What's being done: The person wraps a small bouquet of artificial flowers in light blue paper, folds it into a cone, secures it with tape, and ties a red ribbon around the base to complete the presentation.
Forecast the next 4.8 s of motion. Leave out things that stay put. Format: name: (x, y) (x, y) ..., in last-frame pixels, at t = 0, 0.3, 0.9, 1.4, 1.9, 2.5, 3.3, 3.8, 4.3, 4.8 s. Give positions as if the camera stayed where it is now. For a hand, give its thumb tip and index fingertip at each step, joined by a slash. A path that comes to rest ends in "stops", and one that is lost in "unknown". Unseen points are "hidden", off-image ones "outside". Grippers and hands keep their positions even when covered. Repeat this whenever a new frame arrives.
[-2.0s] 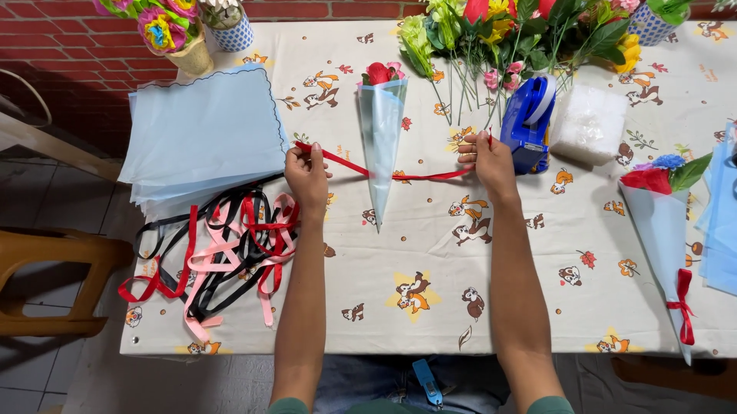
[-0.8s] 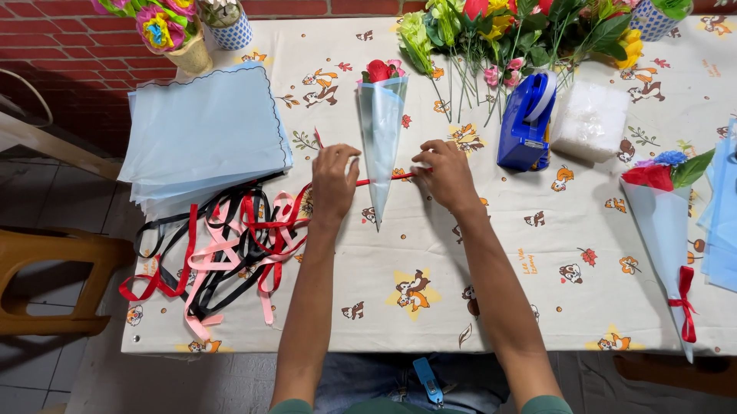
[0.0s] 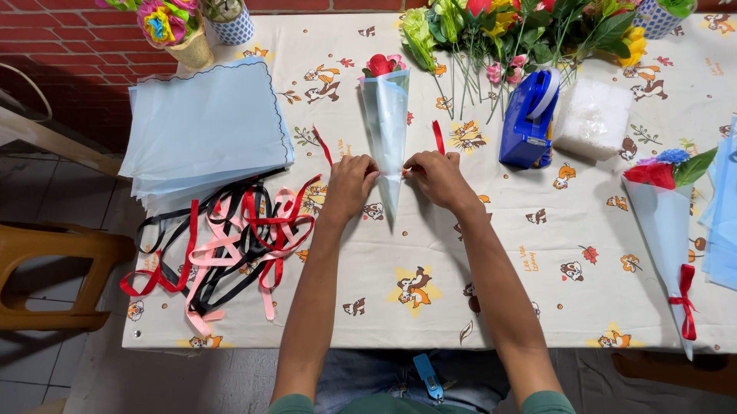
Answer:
red satin ribbon: (403, 173) (403, 174) (402, 175) (402, 178) (407, 180) (408, 173) (405, 150) (393, 137) (399, 112) (406, 114)
left hand: (378, 174)/(377, 173) (375, 179)/(378, 171) (370, 174)/(370, 172) (363, 171)/(356, 171) (341, 193)/(339, 190) (340, 128)/(346, 118) (372, 144)/(382, 126) (393, 124)/(397, 118) (393, 119)/(397, 114) (401, 123)/(400, 123)
right hand: (409, 176)/(406, 172) (408, 180)/(405, 173) (411, 179)/(412, 174) (439, 171)/(439, 167) (452, 165)/(457, 169) (446, 139)/(441, 133) (415, 147)/(408, 138) (411, 130)/(409, 133) (409, 121)/(410, 111) (412, 112)/(411, 109)

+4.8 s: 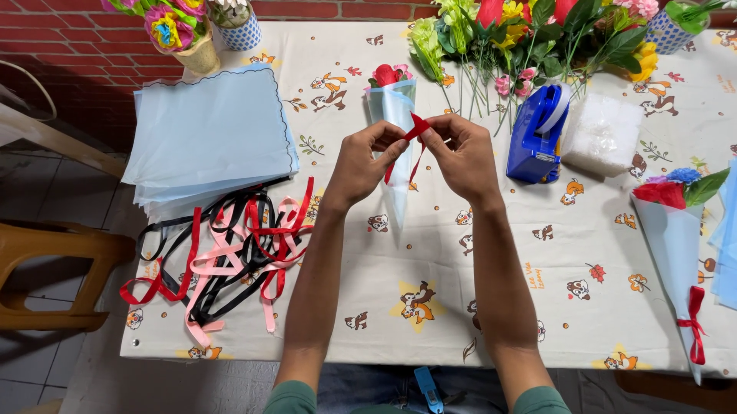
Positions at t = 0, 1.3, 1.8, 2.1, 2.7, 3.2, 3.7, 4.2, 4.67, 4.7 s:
red satin ribbon: (415, 130) (408, 136) (405, 134) (401, 137) (401, 141) (397, 148) (395, 146) (395, 183) stops
left hand: (410, 139)/(408, 138) (408, 144)/(404, 137) (405, 140)/(404, 136) (407, 144)/(404, 139) (409, 146)/(406, 144) (402, 141)/(399, 141) (392, 139)/(389, 142) (325, 163)/(325, 168) (328, 155)/(308, 146) (332, 151)/(315, 140)
right hand: (421, 128)/(419, 124) (414, 132)/(413, 129) (414, 134)/(416, 129) (406, 153)/(402, 140) (413, 152)/(410, 152) (404, 166)/(407, 146) (418, 152)/(414, 146) (481, 187)/(482, 189) (474, 176)/(475, 160) (471, 174)/(471, 154)

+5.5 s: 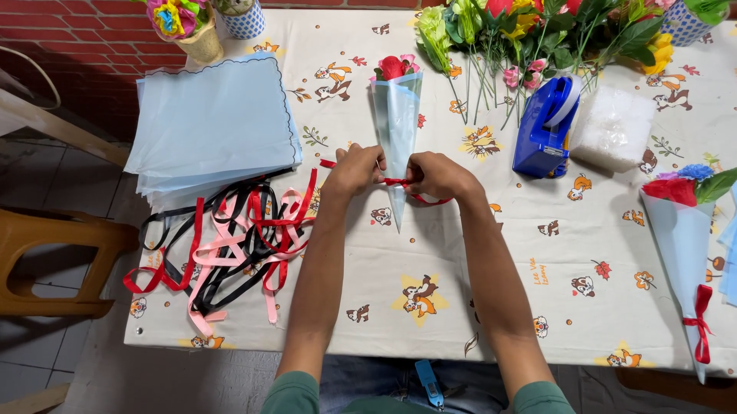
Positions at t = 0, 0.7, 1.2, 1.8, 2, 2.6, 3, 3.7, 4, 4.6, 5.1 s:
red satin ribbon: (396, 182) (398, 175) (398, 174) (399, 174) (399, 175) (401, 172) (402, 173) (405, 166) (405, 164) (405, 163) (406, 156)
left hand: (382, 183)/(380, 176) (381, 165)/(378, 173) (384, 169)/(384, 170) (379, 168)/(379, 171) (380, 170)/(380, 172) (383, 163)/(379, 172) (380, 167)/(376, 176) (394, 149)/(386, 156) (395, 156)/(390, 163) (403, 159)/(398, 160) (403, 155)/(401, 149)
right hand: (411, 193)/(411, 182) (416, 184)/(420, 185) (411, 171)/(419, 184) (414, 184)/(419, 190) (417, 183)/(420, 188) (417, 178)/(423, 186) (421, 177)/(428, 185) (424, 174)/(431, 184) (419, 161)/(428, 169) (407, 164)/(405, 159) (411, 159)/(406, 147)

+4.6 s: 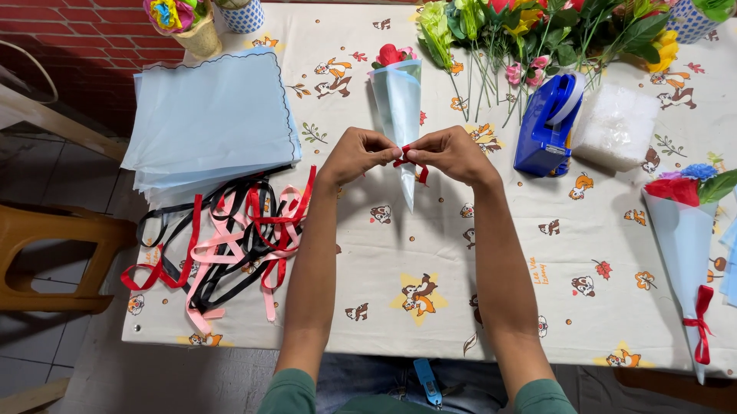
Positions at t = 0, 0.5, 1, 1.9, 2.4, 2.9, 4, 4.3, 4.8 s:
left hand: (403, 154)/(398, 155) (404, 150)/(402, 143) (404, 151)/(403, 140) (407, 163)/(403, 150) (405, 160)/(402, 155) (401, 153)/(397, 147) stops

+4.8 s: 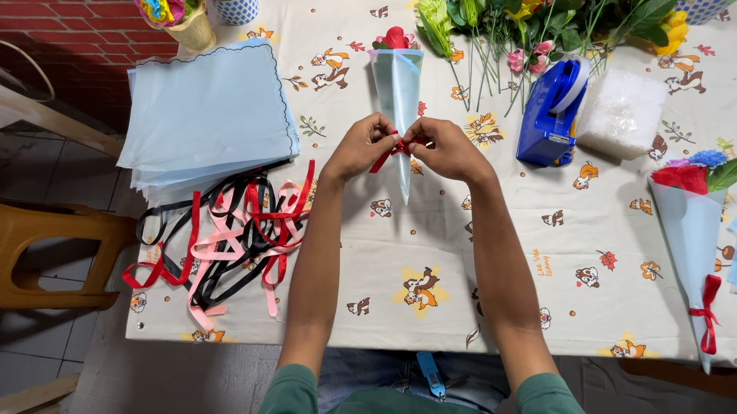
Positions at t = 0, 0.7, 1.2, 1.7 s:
red satin ribbon: (400, 146) (397, 145) (400, 151) (394, 162)
left hand: (398, 140)/(398, 137) (388, 136)/(386, 140) (376, 143)/(380, 151) (364, 154)/(365, 159)
right hand: (409, 150)/(406, 145) (413, 152)/(407, 149) (418, 159)/(418, 161) (420, 182)/(420, 185)

